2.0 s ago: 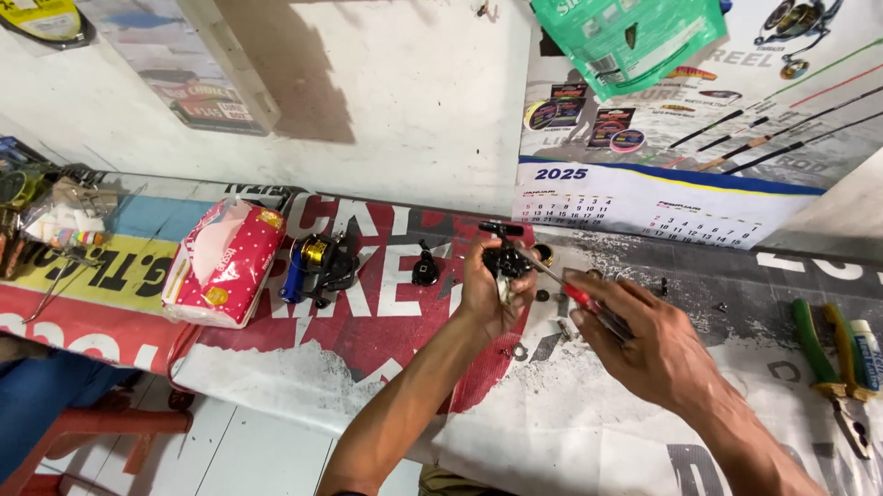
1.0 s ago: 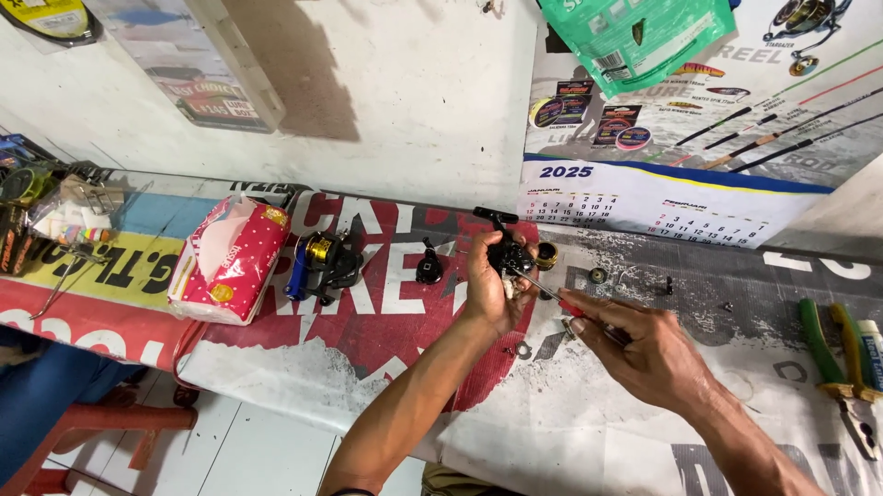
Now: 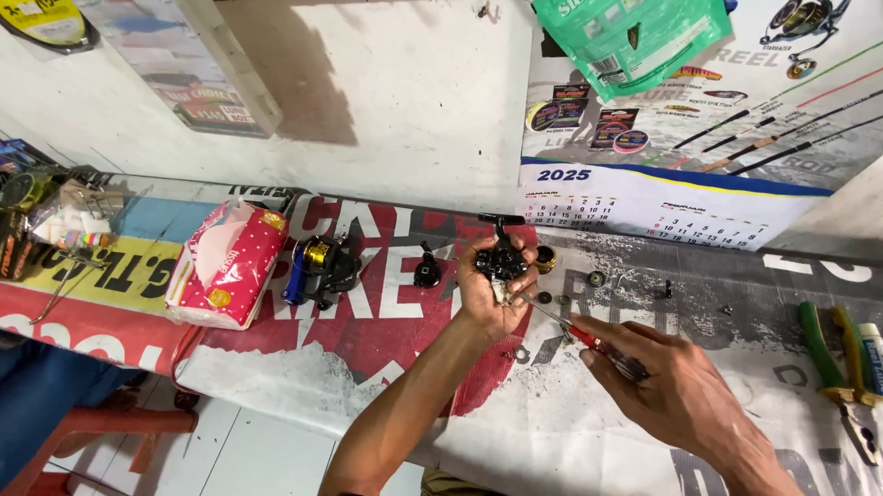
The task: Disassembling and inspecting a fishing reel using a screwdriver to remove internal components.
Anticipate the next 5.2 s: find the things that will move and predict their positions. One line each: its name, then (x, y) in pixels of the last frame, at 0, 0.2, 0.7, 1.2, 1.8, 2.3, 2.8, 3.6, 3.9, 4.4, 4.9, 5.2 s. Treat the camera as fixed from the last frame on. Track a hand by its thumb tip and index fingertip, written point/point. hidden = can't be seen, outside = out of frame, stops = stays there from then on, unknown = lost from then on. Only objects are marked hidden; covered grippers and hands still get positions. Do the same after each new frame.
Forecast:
black fishing reel body: (501, 260) (518, 275) (522, 283) (519, 283) (525, 286) (524, 287) (515, 291) (512, 294) (515, 293) (527, 300) (539, 306) (555, 315)
red-collared screwdriver: (588, 340) (578, 303) (547, 282) (572, 255) (580, 265) (579, 264) (623, 256) (821, 298) (806, 310) (694, 288) (605, 271) (625, 283)
dark reel side cover: (504, 263) (519, 278) (526, 286) (559, 277) (556, 285) (559, 284) (605, 276) (773, 312) (755, 327) (648, 308) (569, 296) (579, 308)
crumpled stained tissue: (499, 291) (515, 305) (519, 313) (511, 312) (517, 313) (516, 312) (507, 314) (507, 319) (510, 319) (520, 322) (525, 330) (520, 323)
left hand: (495, 241)/(516, 247) (510, 251)/(544, 268) (521, 261)/(563, 248) (513, 256)/(555, 249) (523, 255)/(537, 275) (522, 256)/(532, 277) (504, 273)/(549, 258) (507, 272)/(550, 265) (507, 275)/(549, 267) (526, 279)/(549, 282) (548, 288)/(555, 291) (567, 305)/(573, 302)
right hand: (593, 358)/(569, 317) (555, 336)/(571, 286) (536, 303)/(541, 271) (583, 277)/(554, 277) (578, 292)/(561, 273) (583, 289)/(561, 275) (630, 277)/(600, 277) (800, 302)/(785, 308) (776, 322)/(768, 329) (662, 300)/(652, 305) (585, 295)/(586, 287) (589, 307)/(594, 295)

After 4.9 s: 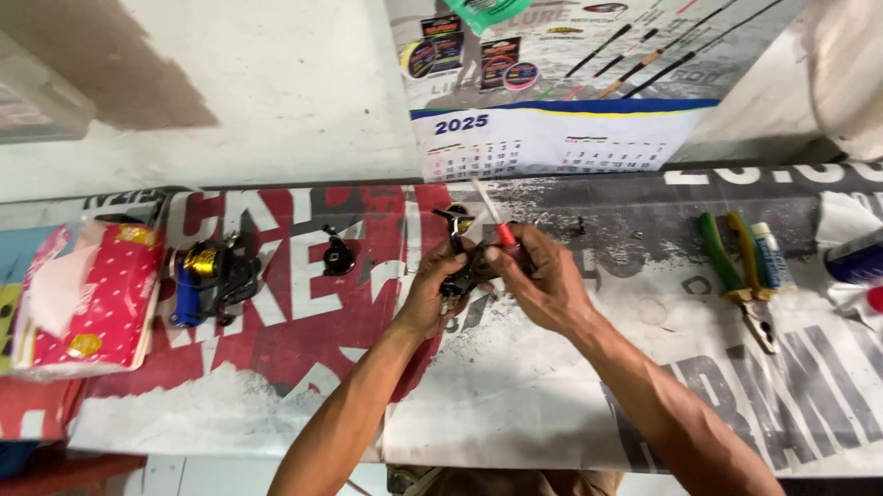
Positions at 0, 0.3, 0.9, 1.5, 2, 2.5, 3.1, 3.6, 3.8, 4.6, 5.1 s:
black fishing reel body: (457, 278) (473, 285) (432, 265) (437, 269) (446, 266) (432, 256) (412, 258) (415, 257) (407, 255) stops
red-collared screwdriver: (506, 237) (522, 250) (728, 238) (732, 243) (723, 255) stops
dark reel side cover: (484, 262) (495, 274) (451, 243) (449, 241) (456, 232) (456, 239) (439, 249) (444, 252) (437, 247) (434, 237) (432, 240)
crumpled stained tissue: (447, 306) (440, 301) (427, 290) (432, 292) (455, 292) (503, 259) (467, 249) (463, 256) (468, 239) (464, 235) (444, 243)
left hand: (462, 258)/(471, 258) (483, 273)/(489, 267) (435, 244)/(440, 237) (441, 246)/(444, 232) (442, 240)/(463, 229) (441, 240)/(440, 225) (434, 241)/(433, 237) (443, 251)/(439, 244) (442, 247)/(438, 237) (418, 238)/(416, 234) (433, 245)/(427, 240)
right hand: (500, 258)/(500, 249) (503, 272)/(506, 257) (738, 250)/(738, 250) (717, 263)/(744, 232) (458, 300)/(473, 277) (518, 272)/(510, 253) (465, 256)/(465, 240) (475, 260)/(465, 249) (478, 249)/(475, 240) (467, 249)/(460, 228) (452, 248)/(439, 241)

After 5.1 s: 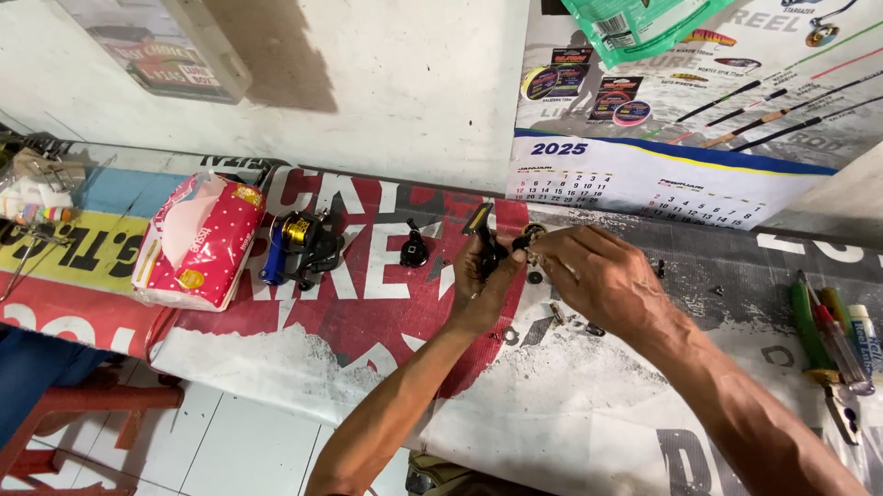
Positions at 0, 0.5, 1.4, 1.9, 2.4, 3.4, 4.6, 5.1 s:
crumpled stained tissue: (537, 251) (543, 257) (544, 259) (577, 244) (543, 275) (544, 268) (551, 253) (546, 270)
left hand: (522, 252)/(516, 246) (520, 247)/(514, 240) (532, 259)/(524, 251) (512, 246)/(511, 228) (515, 245)/(521, 235) (526, 259)/(524, 253) stops
right hand: (543, 257)/(532, 248) (554, 246)/(552, 240) (543, 257)/(539, 250) (594, 246)/(581, 220) (547, 258)/(533, 233) (548, 297)/(533, 260) (556, 276)/(533, 256) (552, 277)/(539, 253)

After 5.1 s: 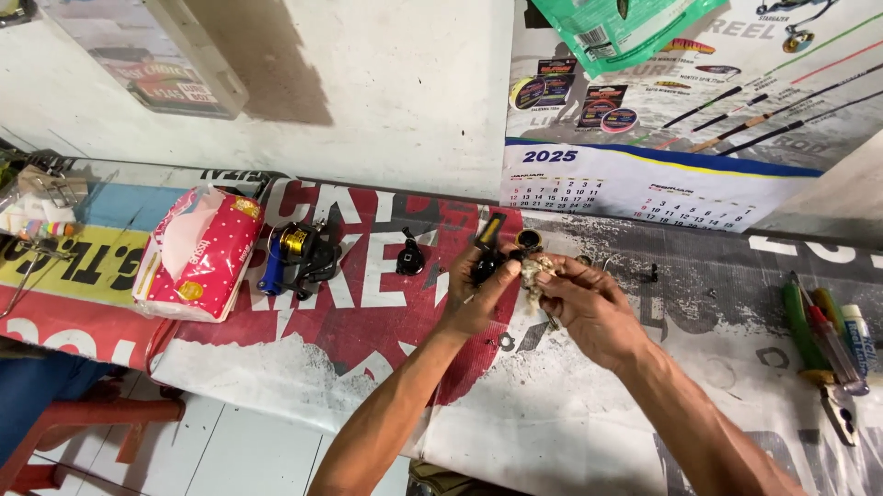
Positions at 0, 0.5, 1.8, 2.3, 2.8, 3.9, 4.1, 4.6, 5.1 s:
black fishing reel body: (486, 260) (492, 264) (504, 264) (516, 269) (609, 281) (585, 291) (574, 287) (562, 286) (547, 283)
dark reel side cover: (520, 258) (521, 254) (525, 261) (547, 270) (635, 281) (621, 282) (610, 280) (590, 279) (579, 276)
crumpled stained tissue: (539, 277) (569, 268) (539, 261) (564, 289) (677, 289) (674, 284) (720, 278) (605, 287) (623, 286)
left hand: (519, 265)/(516, 255) (503, 254)/(506, 239) (517, 258)/(516, 255) (548, 273)/(544, 270) (623, 279)/(623, 277) (601, 277)/(611, 267) (589, 275)/(596, 261) (578, 278)/(584, 265) (562, 272)/(568, 252)
right hand: (545, 284)/(532, 260) (569, 282)/(569, 257) (551, 285)/(536, 276) (562, 288)/(554, 278) (672, 292)/(655, 294) (687, 288)/(688, 291) (736, 279)/(739, 256) (619, 298)/(607, 287) (631, 287)/(620, 272)

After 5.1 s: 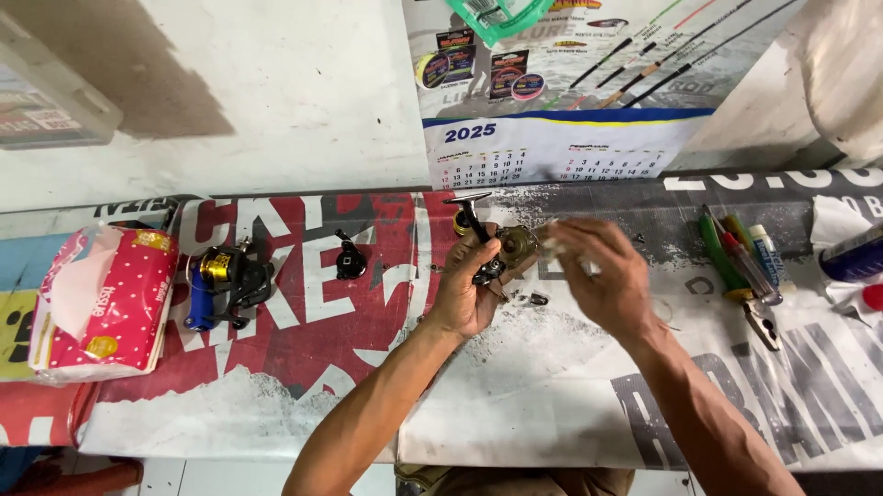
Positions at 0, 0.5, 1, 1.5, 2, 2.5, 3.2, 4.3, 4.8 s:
black fishing reel body: (486, 258) (474, 251) (463, 247) (447, 250) (457, 249) (443, 249) (450, 246) (449, 250) (436, 255)
dark reel side cover: (515, 245) (502, 249) (493, 250) (470, 234) (484, 238) (473, 243) (470, 246) (467, 246) (464, 240)
crumpled stained tissue: (556, 247) (510, 253) (504, 240) (559, 226) (508, 232) (493, 249) (476, 239) (474, 242) (487, 240)
left hand: (498, 244)/(501, 224) (494, 246)/(496, 242) (481, 244)/(478, 239) (457, 234)/(461, 222) (464, 238)/(465, 231) (472, 241)/(464, 235) (465, 241)/(461, 237) (461, 243)/(460, 234) (467, 247)/(462, 240)
right hand: (564, 247)/(550, 234) (520, 257)/(506, 247) (525, 246)/(510, 236) (582, 221)/(566, 221) (503, 231)/(514, 213) (487, 256)/(486, 244) (482, 248)/(474, 241) (486, 250)/(480, 240) (488, 246)/(486, 233)

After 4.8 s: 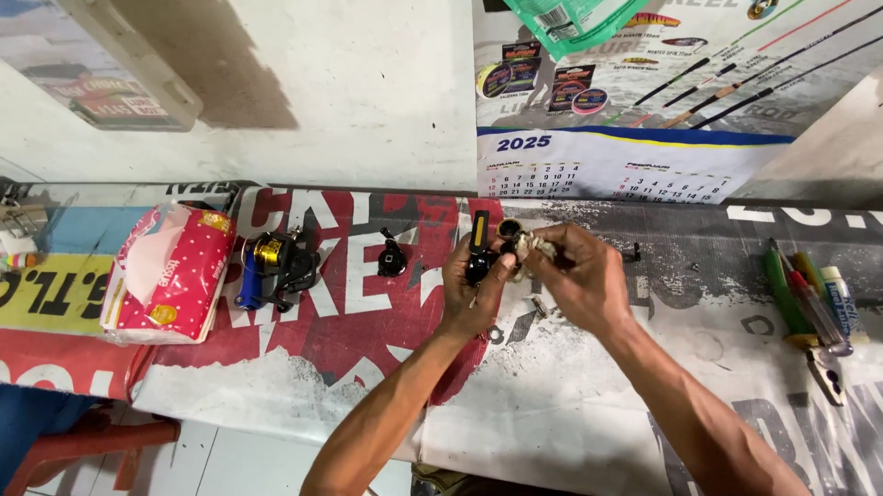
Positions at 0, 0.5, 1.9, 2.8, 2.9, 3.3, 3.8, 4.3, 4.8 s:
black fishing reel body: (480, 260) (486, 252) (360, 255) (417, 258) (440, 253) (509, 263) (513, 277) stops
dark reel side cover: (510, 249) (510, 246) (467, 248) (450, 238) (449, 237) (442, 233) stops
crumpled stained tissue: (533, 251) (540, 247) (502, 241) (547, 245) (560, 266) (575, 291) (562, 300) (564, 301) (553, 308)
left hand: (513, 256)/(507, 249) (502, 242)/(500, 243) (317, 240)/(362, 226) (379, 234)/(433, 222) (401, 225)/(458, 214) (445, 244)/(527, 220) (456, 250)/(534, 235) (490, 255)/(531, 234) (499, 269)/(524, 233)
right hand: (534, 257)/(533, 244) (551, 243)/(538, 225) (477, 251)/(483, 245) (521, 249)/(519, 230) (532, 262)/(527, 248) (541, 282)/(543, 267) (529, 301)/(533, 270) (533, 298)/(535, 271) (525, 303)/(531, 287)

